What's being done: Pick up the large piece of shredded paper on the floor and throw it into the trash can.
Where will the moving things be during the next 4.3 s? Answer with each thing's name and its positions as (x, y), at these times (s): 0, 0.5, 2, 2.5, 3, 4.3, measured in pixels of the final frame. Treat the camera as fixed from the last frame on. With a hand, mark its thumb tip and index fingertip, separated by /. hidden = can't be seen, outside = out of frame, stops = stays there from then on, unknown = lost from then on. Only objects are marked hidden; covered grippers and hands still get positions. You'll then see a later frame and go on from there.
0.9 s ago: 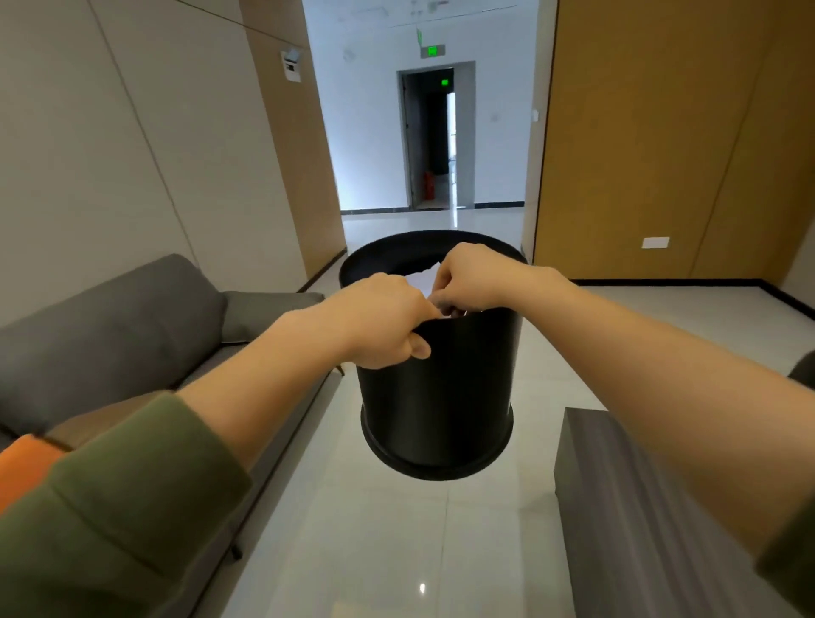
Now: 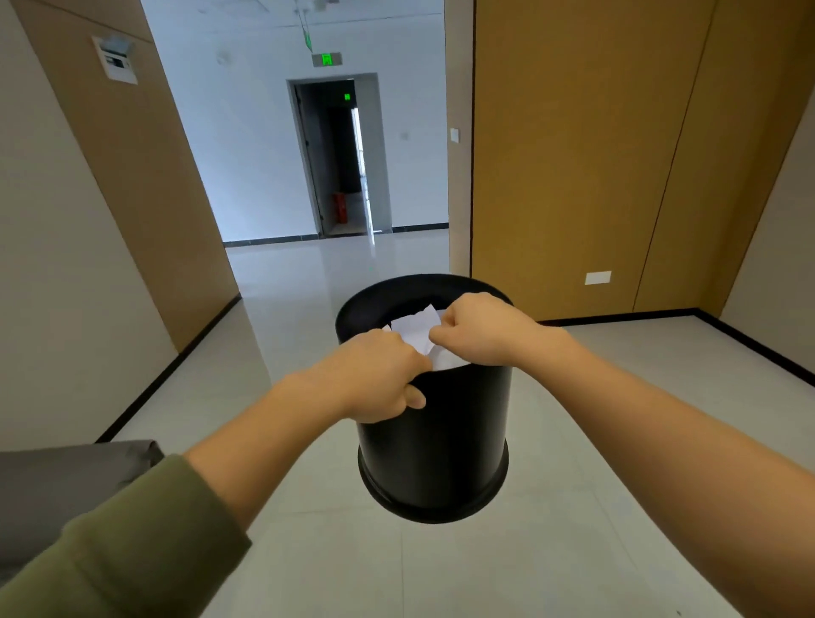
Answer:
black trash can with paper scraps: (430, 392) (418, 256) (417, 216) (425, 243) (430, 273) (437, 300)
left hand: (433, 387)/(429, 372) (423, 248)/(420, 245) (416, 223)/(415, 224) (415, 257)/(418, 254) (422, 286)/(424, 283) (436, 312)/(436, 311)
right hand: (438, 329)/(465, 336) (426, 228)/(437, 227) (417, 219)/(417, 221) (421, 246)/(425, 251) (428, 278)/(430, 281) (439, 307)/(439, 308)

